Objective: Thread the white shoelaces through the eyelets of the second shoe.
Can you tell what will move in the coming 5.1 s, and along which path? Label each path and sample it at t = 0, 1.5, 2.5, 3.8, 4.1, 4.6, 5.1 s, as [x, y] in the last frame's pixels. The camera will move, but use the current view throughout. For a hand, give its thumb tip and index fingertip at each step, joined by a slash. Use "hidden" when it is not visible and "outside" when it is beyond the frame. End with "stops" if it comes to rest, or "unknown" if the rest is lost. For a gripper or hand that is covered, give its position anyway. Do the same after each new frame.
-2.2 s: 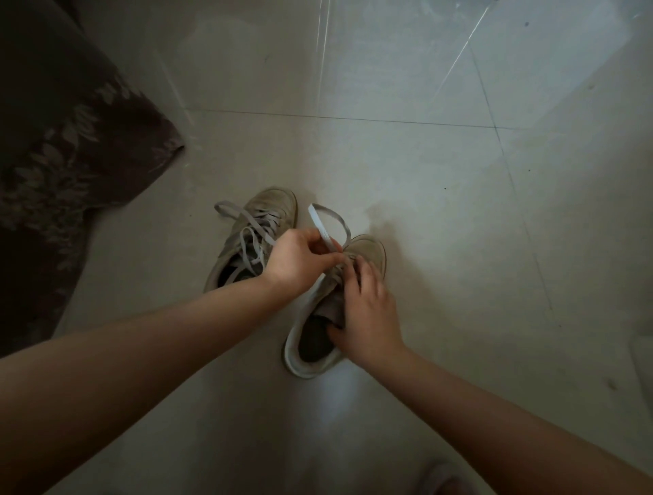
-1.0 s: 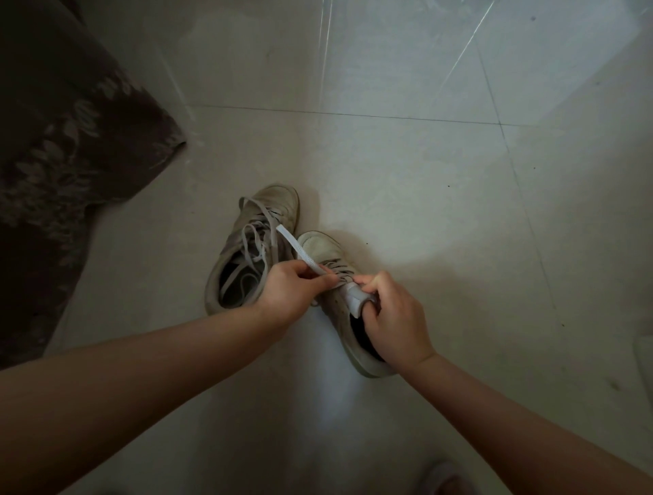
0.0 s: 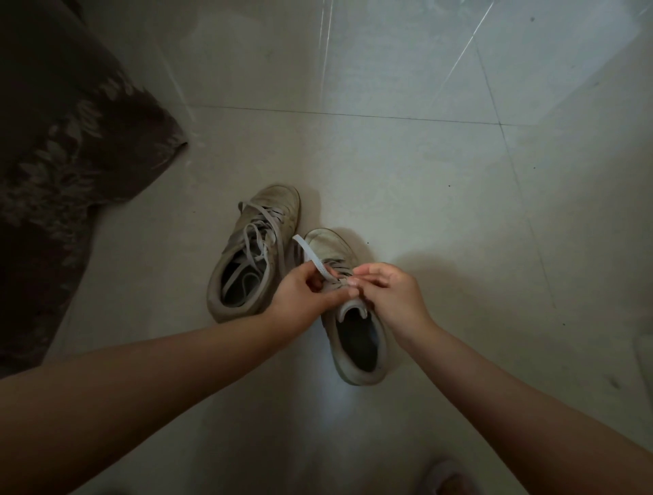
off-white sneaker: [347, 306] [343, 301] [335, 296] [336, 296] [336, 296] [336, 296] [341, 294]
white shoelace: [320, 265] [354, 279] [359, 284] [367, 226] [365, 200] [369, 205] [361, 256]
left hand: [354, 289]/[343, 278] [340, 268]/[318, 258] [314, 240]/[308, 258] [347, 228]/[347, 229] [357, 213]/[365, 212] [331, 187]/[333, 179] [359, 291]/[345, 295]
right hand: [350, 281]/[351, 273] [357, 288]/[373, 287] [388, 257]/[407, 271] [402, 241]/[392, 227] [413, 219]/[402, 196] [437, 210]/[430, 230] [368, 291]/[370, 291]

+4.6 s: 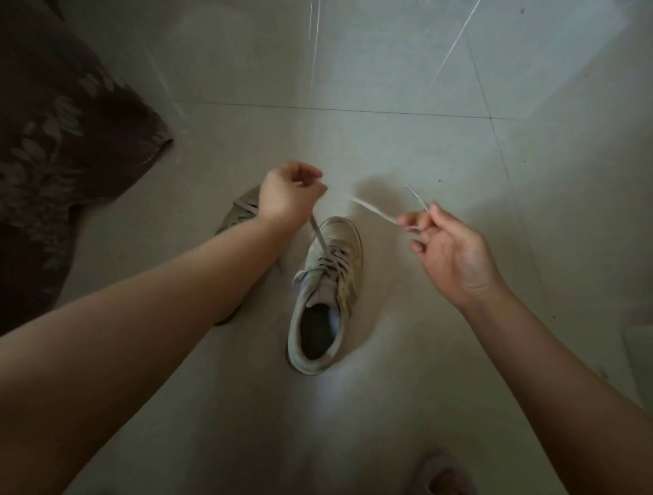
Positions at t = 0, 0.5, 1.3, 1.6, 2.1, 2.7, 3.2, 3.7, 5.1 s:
white shoelace: [357, 202] [351, 253] [346, 256] [338, 258] [317, 285] [304, 258] [309, 237] [346, 218] [342, 219]
left hand: [319, 183]/[321, 175] [349, 289]/[335, 293] [337, 283]/[342, 281] [334, 284]/[336, 285] [278, 239]/[275, 249] [250, 211]/[234, 231] [237, 150]/[255, 168] [332, 151]/[330, 163] [264, 271]/[263, 269]
right hand: [425, 206]/[418, 227] [358, 289]/[361, 289] [350, 287]/[348, 288] [332, 284]/[350, 276] [338, 288]/[353, 277] [344, 288]/[367, 285] [345, 287]/[358, 286] [329, 247]/[328, 258] [374, 201]/[370, 202]

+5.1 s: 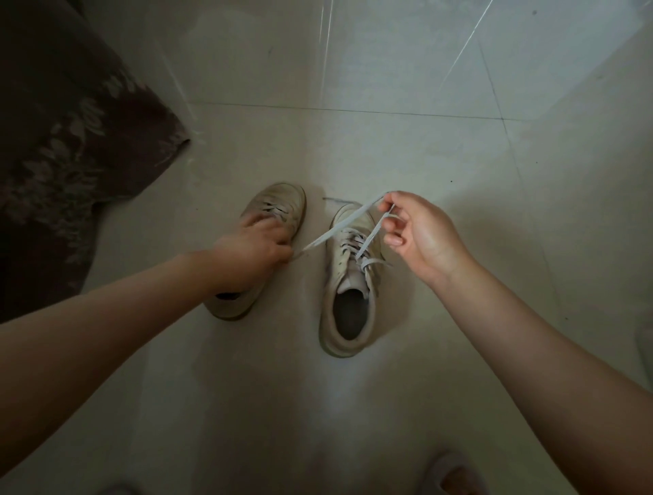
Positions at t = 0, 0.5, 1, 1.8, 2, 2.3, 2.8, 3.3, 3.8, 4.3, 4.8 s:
white shoelace: [356, 217] [340, 203] [342, 224] [344, 240] [364, 256] [356, 271] [379, 249] [383, 239] [349, 254] [370, 241] [373, 236]
left hand: [278, 267]/[278, 266] [325, 240]/[327, 244] [329, 256]/[326, 258] [336, 258]/[330, 259] [337, 260]/[329, 259] [334, 260]/[327, 254] [337, 261]/[333, 252] [356, 272]/[357, 257] [327, 239]/[317, 246] [360, 222]/[359, 218] [307, 222]/[310, 237]
right hand: [389, 200]/[385, 200] [364, 239]/[372, 232] [346, 264]/[344, 262] [366, 257]/[369, 263] [406, 235]/[411, 239] [370, 276]/[382, 280] [440, 216]/[446, 235] [428, 174]/[427, 184] [379, 261]/[387, 274] [371, 218]/[368, 216] [419, 223]/[420, 219]

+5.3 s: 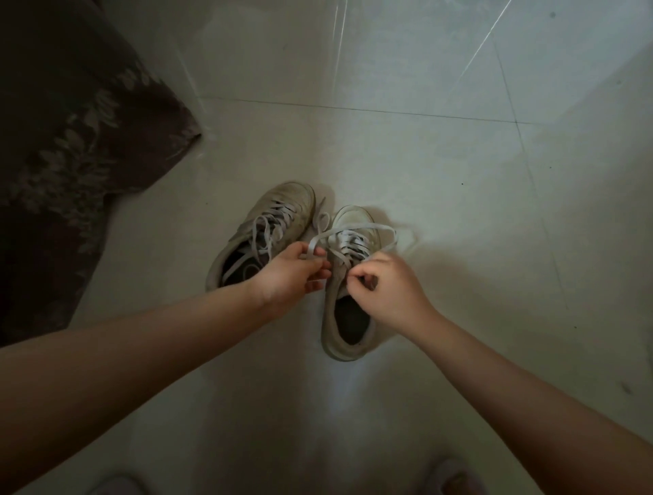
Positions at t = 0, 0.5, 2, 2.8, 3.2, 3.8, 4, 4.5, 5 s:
white shoelace: [349, 235] [350, 242] [357, 252] [360, 277] [361, 273] [371, 281] [365, 283] [375, 271] [375, 265]
left hand: [320, 259]/[325, 253] [327, 250]/[336, 247] [342, 269]/[339, 268] [340, 280]/[339, 230] [333, 279]/[320, 248] [343, 280]/[343, 250] [346, 284]/[346, 252] [359, 246]/[351, 245] [362, 251]/[352, 254]
right hand: [347, 276]/[348, 286] [340, 276]/[346, 287] [364, 268]/[365, 272] [401, 244]/[402, 252] [401, 251]/[426, 279] [408, 224]/[421, 249] [364, 262]/[388, 273] [372, 223]/[387, 228] [374, 209]/[385, 216]

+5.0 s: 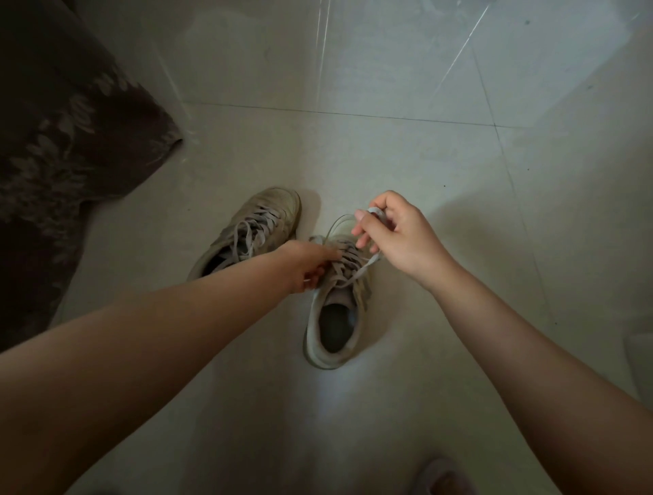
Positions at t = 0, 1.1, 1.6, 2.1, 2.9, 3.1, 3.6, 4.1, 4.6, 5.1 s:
off-white sneaker: [339, 292] [338, 293] [344, 289] [344, 289] [344, 289] [344, 289] [344, 289] [344, 289] [351, 288] [351, 287]
white shoelace: [359, 268] [314, 254] [352, 241] [361, 242] [371, 235] [388, 250] [385, 238] [393, 241] [381, 250] [374, 252]
left hand: [347, 255]/[336, 258] [293, 221]/[285, 203] [348, 239]/[347, 250] [367, 229]/[363, 236] [333, 221]/[332, 226] [363, 233]/[351, 226] [376, 256]/[365, 268] [367, 264]/[370, 265] [351, 286]/[353, 284] [356, 290]/[355, 290]
right hand: [356, 212]/[368, 219] [318, 259]/[323, 248] [352, 222]/[365, 224] [367, 225]/[363, 232] [388, 242]/[378, 246] [396, 232]/[387, 239] [394, 231]/[383, 236] [380, 258]/[375, 249] [378, 290]/[379, 285] [365, 289]/[366, 284]

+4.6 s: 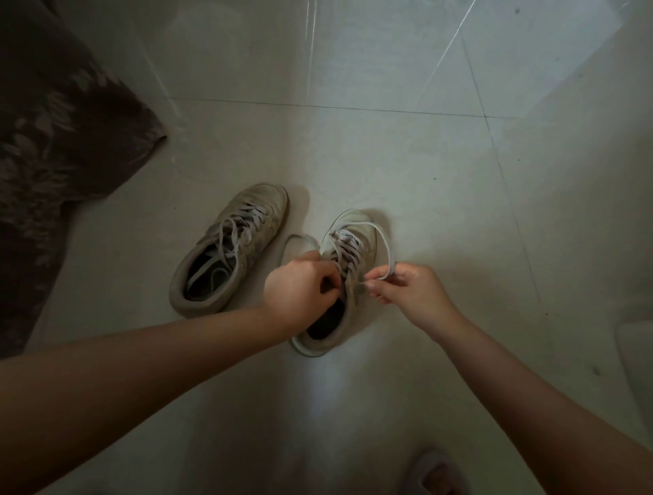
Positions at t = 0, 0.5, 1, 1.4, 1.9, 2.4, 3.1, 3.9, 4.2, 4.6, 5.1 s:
beige laced sneaker: [230, 249] [230, 249] [230, 249] [230, 249] [230, 249] [230, 249] [202, 242] [190, 268] stops
white shoelace: [369, 245] [362, 247] [336, 272] [325, 289] [322, 269] [313, 283] [306, 297] stops
left hand: [340, 282]/[341, 279] [345, 286]/[344, 286] [288, 247]/[294, 249] [285, 300]/[253, 305] [286, 253]/[261, 283] [315, 312]/[297, 314] [217, 252]/[230, 205] [197, 287]/[227, 252] [206, 285]/[229, 254] [207, 274]/[227, 255] [211, 273]/[229, 254]
right hand: [367, 285]/[368, 280] [354, 284]/[355, 280] [346, 285]/[356, 273] [348, 284]/[355, 265] [354, 287]/[351, 265] [323, 294]/[323, 291] [274, 228]/[272, 232] [258, 235]/[260, 243] [257, 230]/[262, 235] [254, 231]/[261, 237] [263, 240]/[271, 231]

